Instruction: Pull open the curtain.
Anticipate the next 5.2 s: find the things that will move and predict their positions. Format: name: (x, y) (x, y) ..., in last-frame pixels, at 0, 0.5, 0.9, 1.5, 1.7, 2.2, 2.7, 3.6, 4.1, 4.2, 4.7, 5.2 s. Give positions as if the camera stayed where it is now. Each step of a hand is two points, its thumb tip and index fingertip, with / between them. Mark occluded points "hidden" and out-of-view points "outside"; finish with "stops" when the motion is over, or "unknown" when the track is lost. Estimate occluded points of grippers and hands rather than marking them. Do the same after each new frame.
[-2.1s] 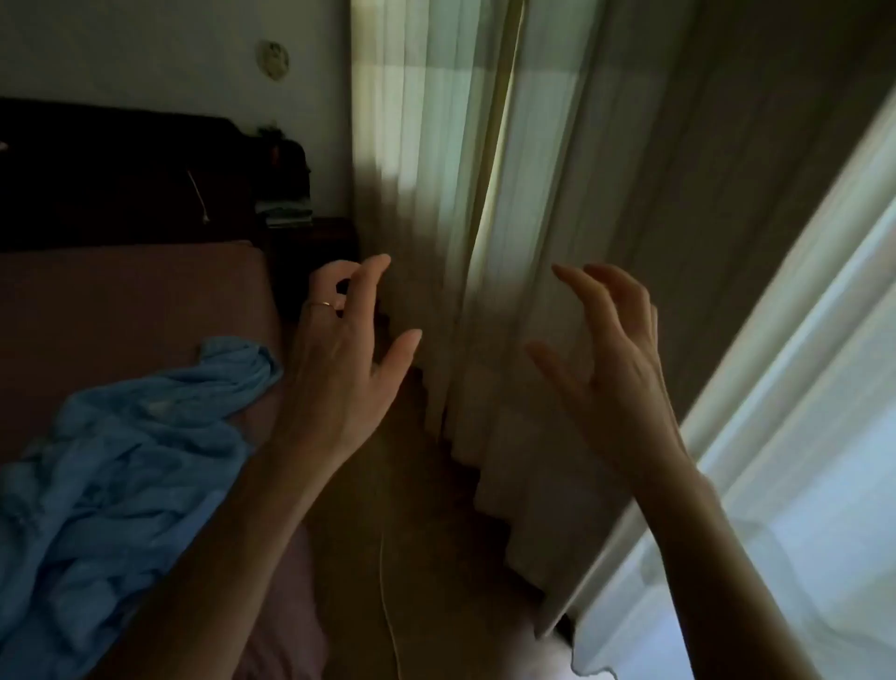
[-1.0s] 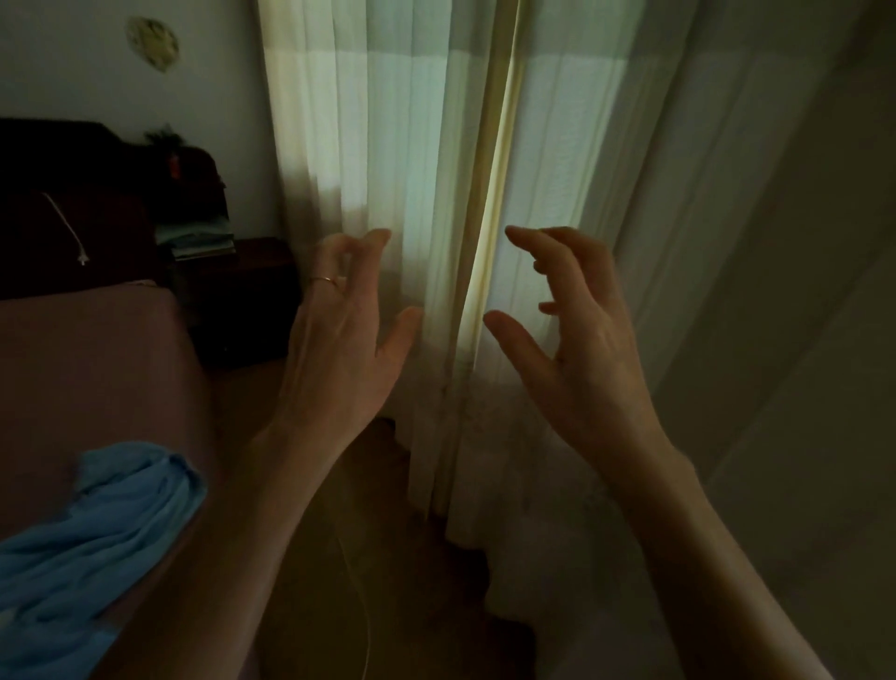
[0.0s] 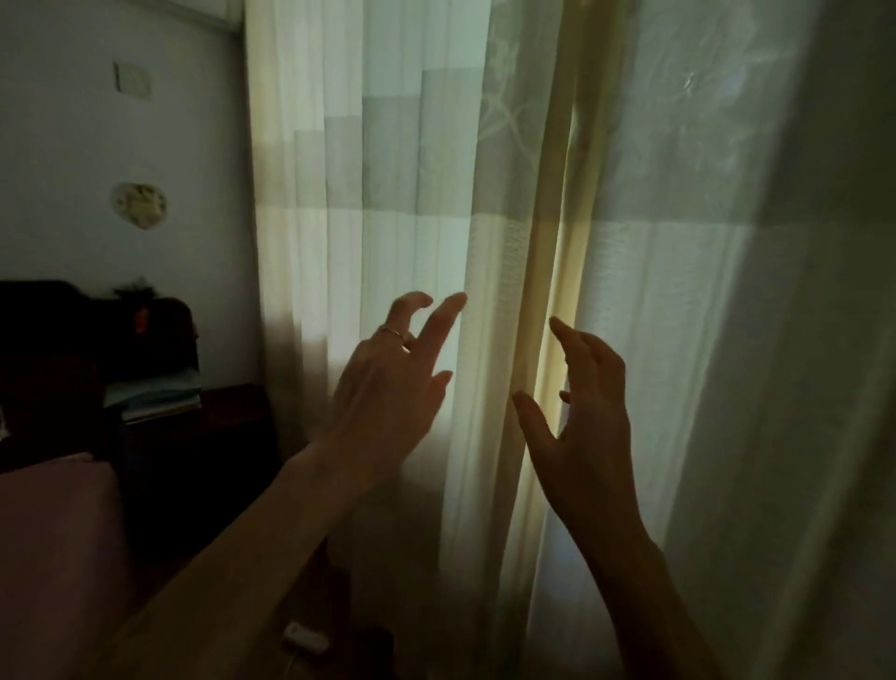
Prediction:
beige striped curtain panel: (399, 266) (399, 266) (366, 229) (379, 211) (381, 204) (380, 205) (374, 199) (359, 194) (312, 181) (303, 182) (274, 183) (288, 198)
left hand: (447, 379)/(456, 297) (430, 305)/(448, 253) (430, 284)/(445, 243) (452, 248)/(490, 228) (473, 233)/(505, 230) (462, 227)/(481, 229) (444, 225)/(476, 215) (443, 230)/(453, 191) (366, 221)/(373, 185) (356, 219)/(364, 184) (334, 213)/(344, 180) (345, 213)/(359, 187)
right hand: (511, 389)/(558, 319) (443, 317)/(514, 276) (440, 298)/(486, 268) (468, 310)/(487, 264) (465, 308)/(481, 262) (452, 287)/(490, 257) (458, 297)/(478, 253) (428, 294)/(445, 253) (356, 266)/(368, 241) (346, 267)/(357, 237) (279, 241)/(324, 221) (328, 263)/(358, 234)

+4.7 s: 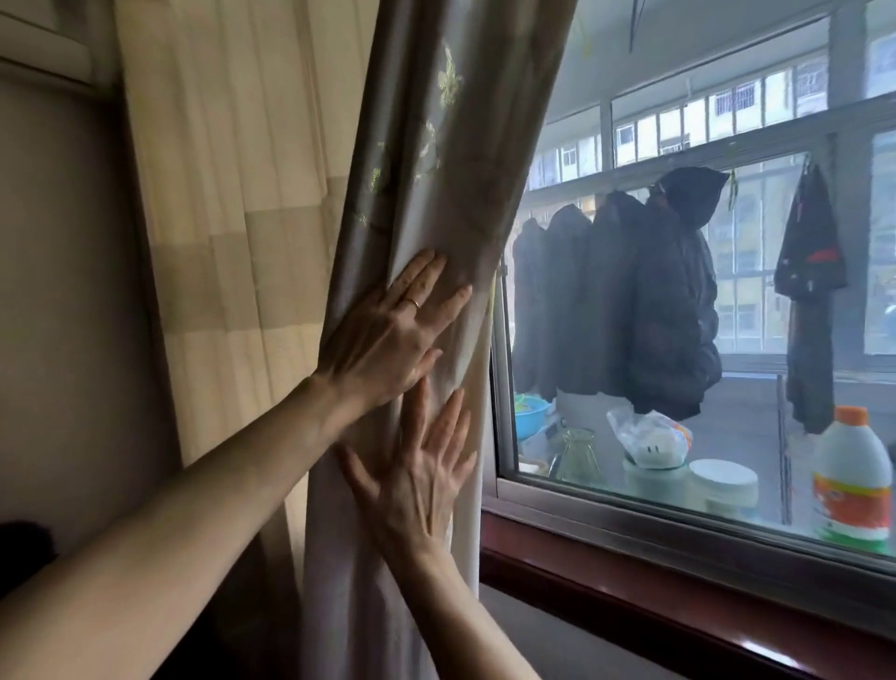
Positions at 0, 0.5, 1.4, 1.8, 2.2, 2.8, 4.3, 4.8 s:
beige striped curtain panel: (315, 315) (343, 339) (386, 302) (369, 300) (308, 302) (231, 308) (274, 310) (238, 306)
left hand: (435, 350)/(462, 282) (462, 345)/(496, 290) (535, 367)/(565, 333) (495, 355)/(550, 320) (393, 317)/(429, 293) (300, 334)/(337, 313) (359, 323)/(378, 325) (283, 326)/(323, 316)
right hand: (336, 445)/(428, 374) (420, 450)/(491, 382) (531, 464)/(532, 374) (515, 474)/(520, 375) (428, 441)/(425, 353) (337, 431)/(348, 366) (391, 425)/(395, 358) (316, 413)/(320, 362)

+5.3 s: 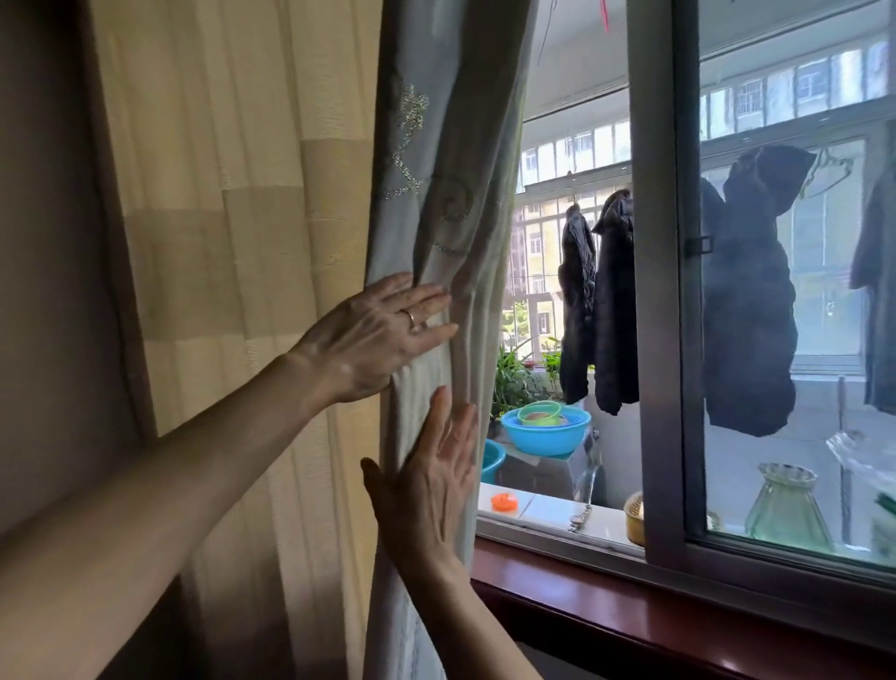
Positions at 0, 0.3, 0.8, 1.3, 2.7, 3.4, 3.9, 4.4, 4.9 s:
beige striped curtain panel: (308, 308) (315, 309) (350, 310) (348, 304) (269, 304) (271, 270) (280, 285) (276, 286) (252, 297)
left hand: (395, 334)/(461, 310) (414, 340)/(468, 319) (507, 323)/(570, 314) (494, 323)/(513, 304) (398, 332)/(383, 252) (358, 291)/(378, 249) (388, 331)/(356, 261) (349, 317)/(378, 265) (335, 317)/(356, 267)
right hand: (374, 462)/(449, 390) (447, 460)/(477, 380) (518, 470)/(525, 388) (522, 445)/(530, 362) (369, 452)/(372, 371) (309, 438)/(387, 373) (360, 435)/(366, 371) (340, 441)/(378, 372) (315, 413)/(331, 370)

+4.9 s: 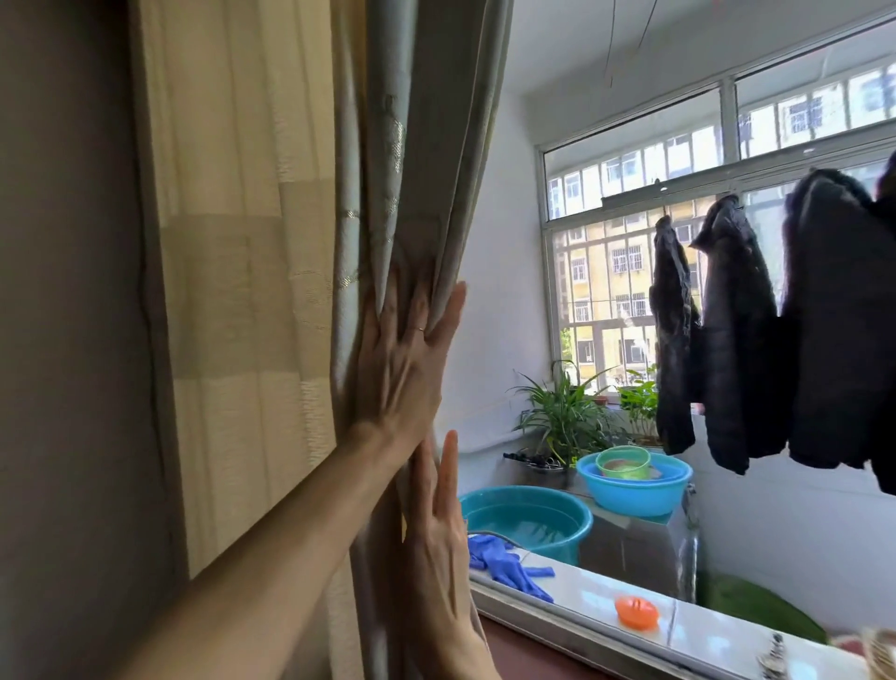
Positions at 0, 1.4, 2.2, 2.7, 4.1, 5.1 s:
beige striped curtain panel: (308, 322) (211, 354) (211, 350) (195, 358) (175, 396) (263, 489)
left hand: (422, 352)/(456, 278) (324, 363)/(318, 301) (260, 333)/(269, 294) (248, 361)/(241, 315) (204, 363)/(207, 324) (418, 475)/(417, 415)
right hand: (394, 500)/(424, 438) (269, 460)/(302, 400) (267, 421)/(261, 376) (230, 439)/(239, 390) (225, 458)/(202, 397) (443, 540)/(463, 480)

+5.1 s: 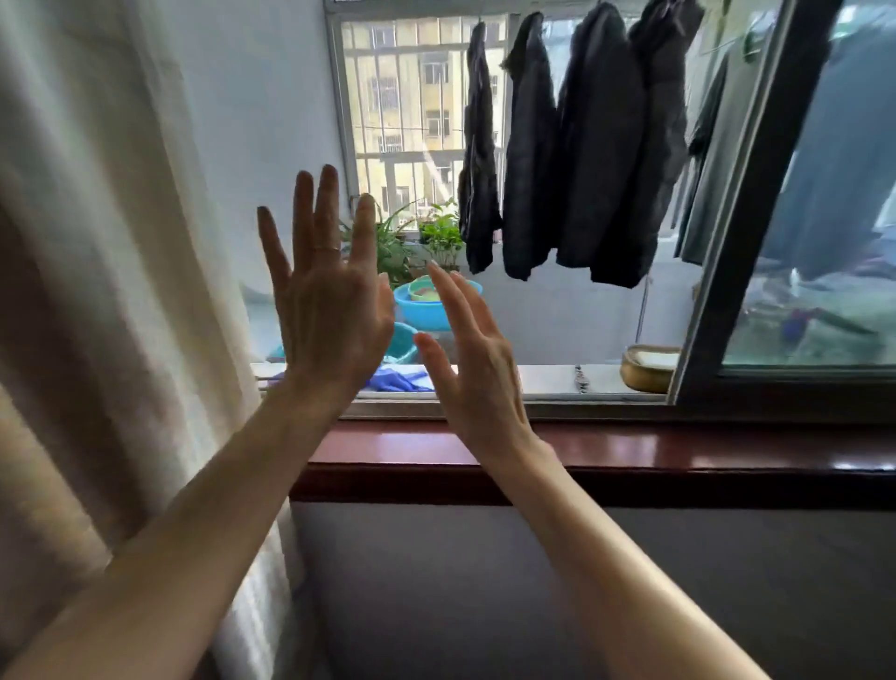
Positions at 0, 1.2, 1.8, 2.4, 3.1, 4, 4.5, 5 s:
left hand: (372, 272)/(362, 194) outside outside outside outside outside outside outside
right hand: (422, 333)/(438, 266) outside outside outside outside outside outside outside

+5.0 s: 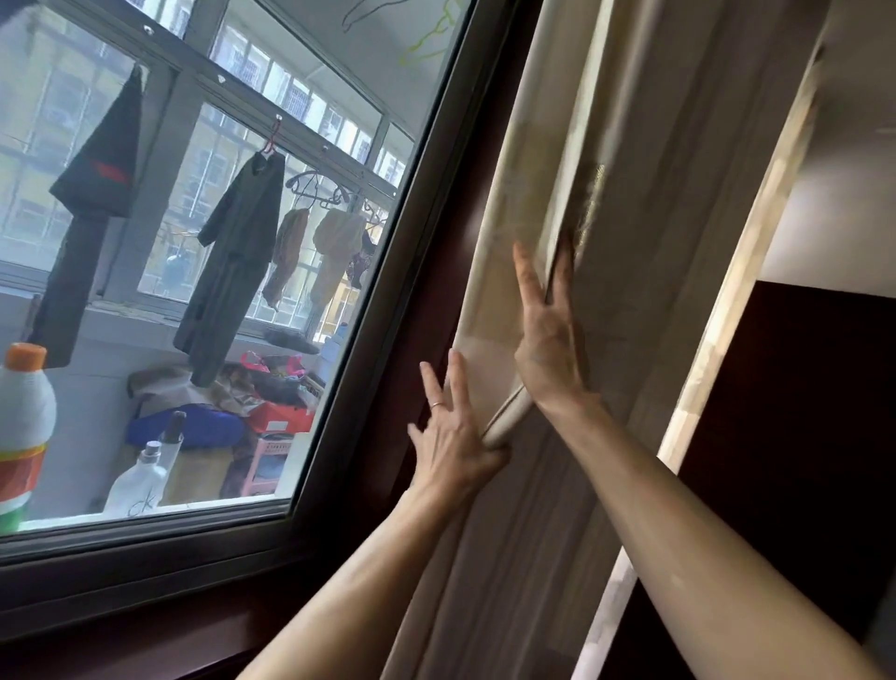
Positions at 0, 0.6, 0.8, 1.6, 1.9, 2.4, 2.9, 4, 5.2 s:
beige striped curtain panel: (595, 308) (604, 332) (600, 345) (665, 357) (654, 357) (660, 359) (647, 361) (672, 367) (669, 366)
left hand: (505, 449)/(454, 351) (502, 454)/(504, 393) (514, 430)/(516, 392) (596, 455)/(586, 404) (632, 448)/(582, 385) (657, 446)/(596, 375) (586, 411)/(586, 368) (661, 425)/(623, 384) (638, 401)/(631, 373)
right hand: (550, 328)/(524, 238) (538, 341)/(527, 270) (564, 333)/(557, 281) (643, 364)/(643, 323) (591, 362)/(604, 318) (588, 353)/(609, 307) (591, 343)/(599, 305) (631, 365)/(641, 335) (629, 349)/(643, 327)

